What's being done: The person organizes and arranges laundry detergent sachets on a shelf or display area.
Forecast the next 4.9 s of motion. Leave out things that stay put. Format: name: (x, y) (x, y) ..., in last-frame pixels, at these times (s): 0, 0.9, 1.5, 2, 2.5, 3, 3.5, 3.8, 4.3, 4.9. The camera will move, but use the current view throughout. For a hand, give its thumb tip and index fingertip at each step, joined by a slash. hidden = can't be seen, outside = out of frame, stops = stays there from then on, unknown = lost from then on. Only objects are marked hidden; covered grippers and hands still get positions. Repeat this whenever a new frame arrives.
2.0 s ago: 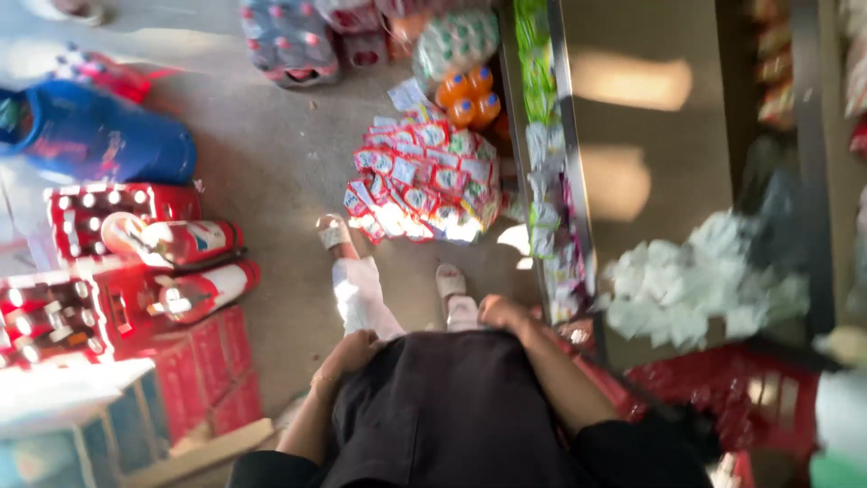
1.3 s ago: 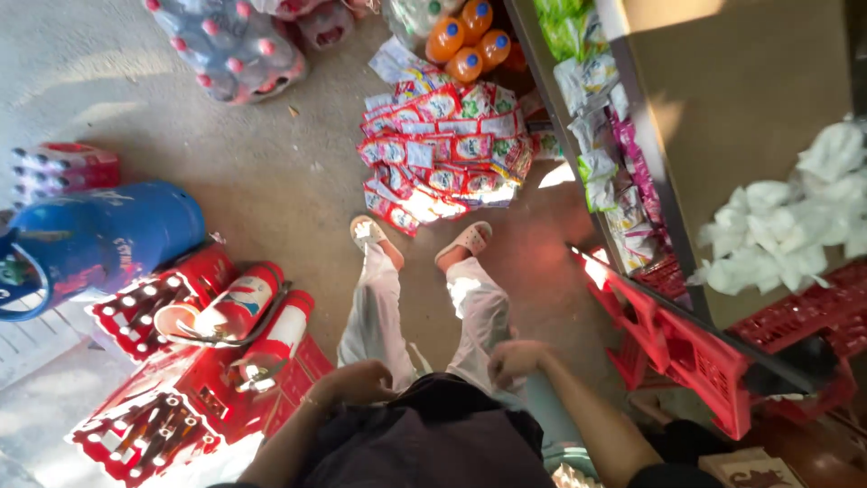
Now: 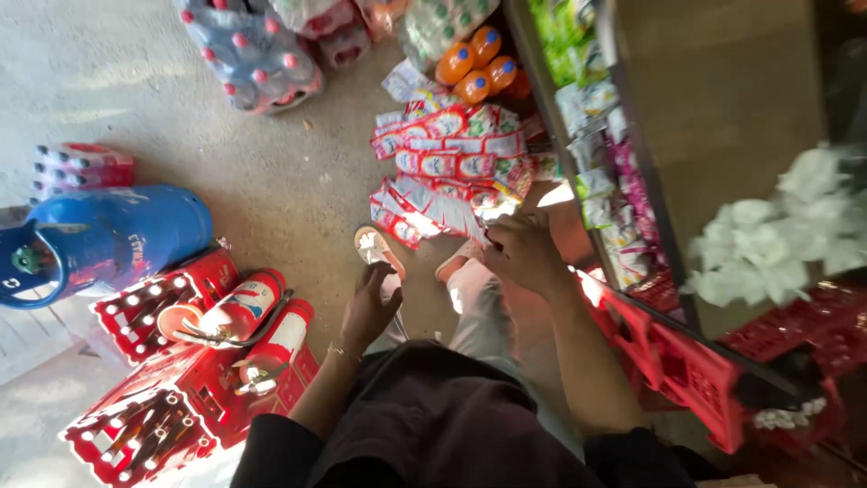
red Surf detergent sachet strip: (440, 210) (452, 240) (404, 297) (374, 352) (312, 289) (241, 342) (285, 332) (34, 433) (123, 350) (176, 333)
left hand: (399, 289)/(393, 271) (481, 252)/(487, 245) (418, 398)/(391, 346) (370, 354)/(361, 298) (289, 328)/(270, 308) (184, 349)/(155, 290) (239, 321)/(232, 272) outside outside (53, 313)/(95, 265)
right hand: (484, 246)/(500, 243) (521, 305)/(553, 269) (496, 186)/(490, 178) (424, 339)/(384, 346) (398, 291)/(337, 282) (306, 312)/(264, 323) (405, 346)/(403, 206) (355, 271)/(380, 210) (242, 248)/(229, 221) (118, 352)/(83, 321)

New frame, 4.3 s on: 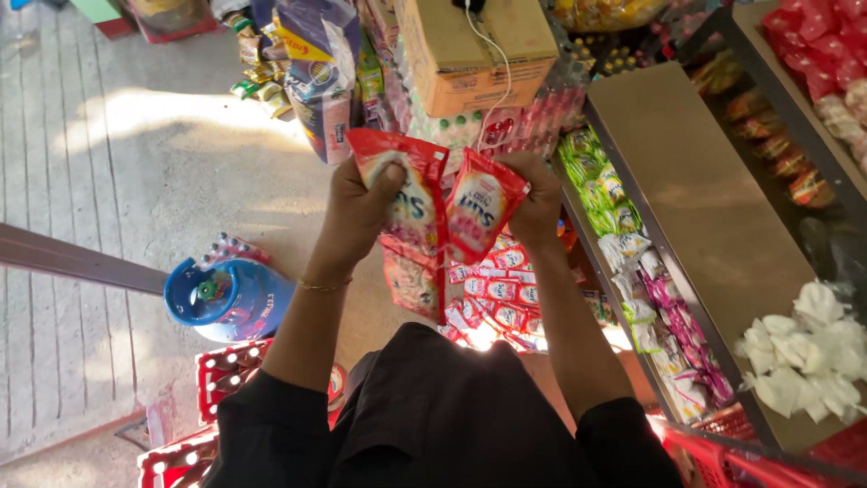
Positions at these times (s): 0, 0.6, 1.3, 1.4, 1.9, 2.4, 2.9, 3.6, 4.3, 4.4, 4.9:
red Surf detergent sachet strip: (427, 210) (455, 205) (492, 194) (488, 195) (487, 213) (480, 216) (487, 219) (496, 228) (501, 206) (504, 211) (522, 225)
left hand: (398, 171)/(403, 163) (445, 167)/(448, 166) (482, 154)/(493, 151) (476, 152)/(491, 151) (467, 155)/(480, 161) (464, 169)/(472, 172) (479, 189)/(488, 186) (493, 205)/(500, 187) (498, 192)/(498, 192) (507, 191)/(507, 193) (541, 192)/(536, 184)
right hand: (494, 176)/(497, 163) (482, 170)/(482, 155) (520, 221)/(534, 195) (520, 224)/(528, 185) (517, 210)/(546, 170) (512, 231)/(514, 210) (543, 212)/(522, 186) (548, 209)/(545, 202) (501, 230)/(524, 195) (490, 240)/(525, 200) (521, 291)/(557, 234)

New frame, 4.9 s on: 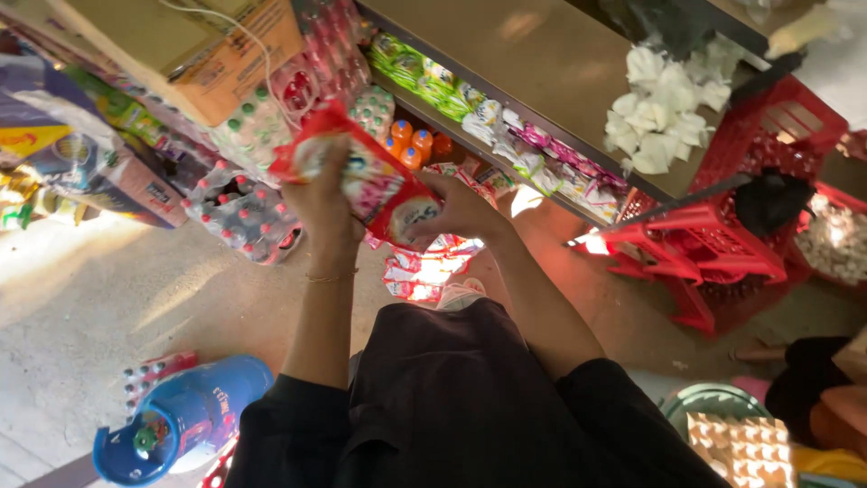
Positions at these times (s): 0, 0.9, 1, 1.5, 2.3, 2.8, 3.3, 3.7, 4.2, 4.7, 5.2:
red Surf detergent sachet strip: (368, 179) (546, 143) (560, 132) (572, 101) (574, 119) (566, 106) stops
left hand: (349, 144)/(340, 139) (509, 166)/(507, 160) (535, 159)/(532, 156) (561, 122)/(556, 129) (554, 160)/(547, 172) (490, 257)/(486, 260) (665, 151)/(665, 74) (597, 210)/(609, 167) (446, 267)/(436, 257) (438, 298)/(427, 293) (437, 294)/(429, 290)
right hand: (413, 237)/(405, 164) (591, 105)/(597, 83) (601, 91)/(602, 76) (605, 55)/(604, 39) (594, 98)/(600, 65) (548, 155)/(542, 127) (469, 205)/(459, 177) (463, 219)/(453, 194) (509, 212)/(506, 187) (452, 235)/(452, 221) (428, 229)/(439, 219)

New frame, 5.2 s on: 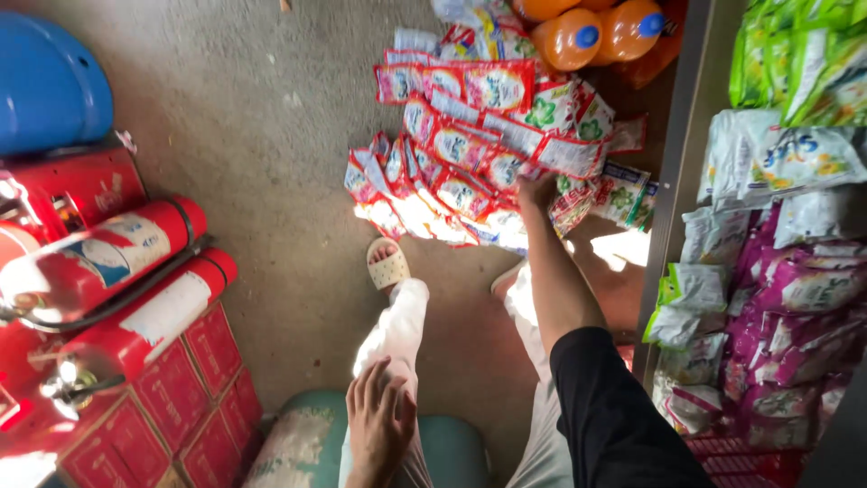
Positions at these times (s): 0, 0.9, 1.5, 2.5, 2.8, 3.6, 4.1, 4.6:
red Surf detergent sachet strip: (467, 149) outside hidden hidden hidden hidden hidden hidden
left hand: (405, 398)/(401, 378) outside unknown
right hand: (513, 177)/(541, 178) outside unknown

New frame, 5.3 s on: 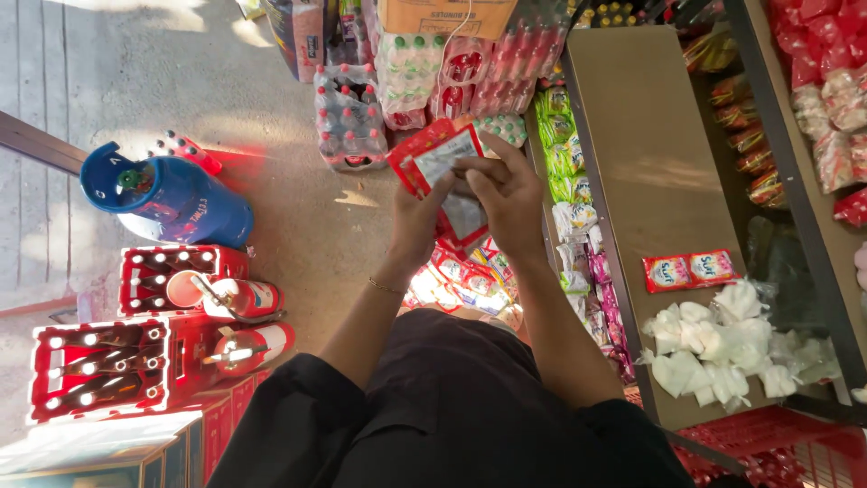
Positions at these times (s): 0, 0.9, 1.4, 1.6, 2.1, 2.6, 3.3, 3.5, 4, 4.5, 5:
red Surf detergent sachet strip: (444, 179) (431, 179) (428, 178) (410, 190) (413, 206) (418, 219) (427, 278) (419, 272) (463, 258) (523, 248) (512, 266)
left hand: (448, 177)/(450, 164) (442, 176)/(433, 155) (430, 209)/(423, 170) (411, 204)/(405, 163) (410, 207)/(423, 190) (325, 214)/(391, 177) (338, 261)/(405, 238) (390, 288)/(424, 242) (425, 296)/(437, 234) (495, 314)/(464, 214) (517, 298)/(514, 251)
right hand: (471, 178)/(478, 137) (449, 232)/(452, 212) (450, 231)/(462, 207) (447, 235)/(457, 200) (480, 215)/(455, 214) (481, 201)/(476, 191) (467, 249)/(467, 219) (464, 255)/(463, 206) (499, 257)/(522, 242) (534, 247)/(545, 232) (501, 260)/(502, 221)

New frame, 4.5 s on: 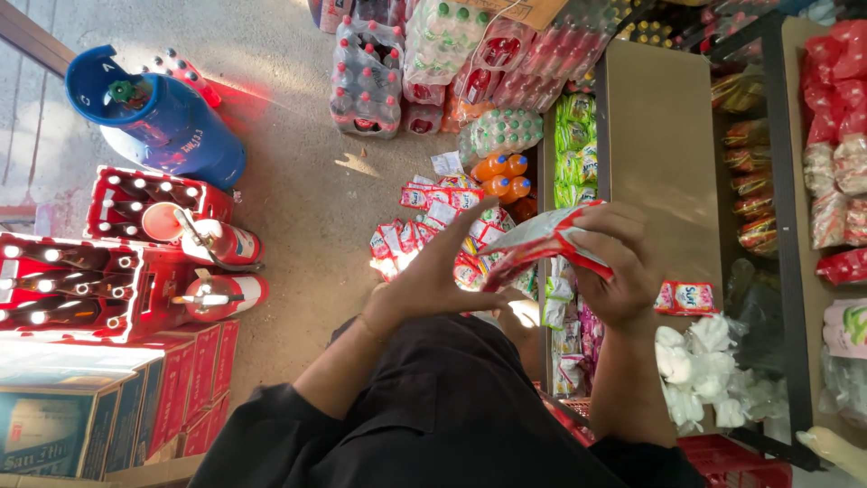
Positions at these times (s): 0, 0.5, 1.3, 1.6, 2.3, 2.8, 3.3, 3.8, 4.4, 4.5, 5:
red Surf detergent sachet strip: (549, 244) (531, 258) (603, 278) (706, 316) (689, 272) (710, 267) (683, 259) (669, 237) stops
red Surf sachet strip with white back: hidden hidden (476, 224) (476, 224) (476, 224) (476, 224) (476, 224) (476, 224) (446, 223) (440, 231) (458, 264)
left hand: (503, 305)/(494, 197) (519, 291)/(525, 244) (543, 303)/(546, 293) (628, 326)/(621, 324) (634, 278)/(626, 276) (644, 282)/(645, 260) (591, 298)/(586, 270) (450, 317)/(431, 294) (426, 291)/(413, 277) (426, 289)/(413, 275) (425, 303)/(417, 295)
right hand: (560, 246)/(578, 233) (516, 251)/(523, 211) (584, 277)/(612, 244) (693, 302)/(694, 299) (698, 266)/(702, 270) (700, 267)/(710, 269) (662, 272)/(686, 256) (517, 264)/(521, 251) (472, 242)/(480, 229) (471, 252)/(474, 252) (465, 260)/(470, 261)

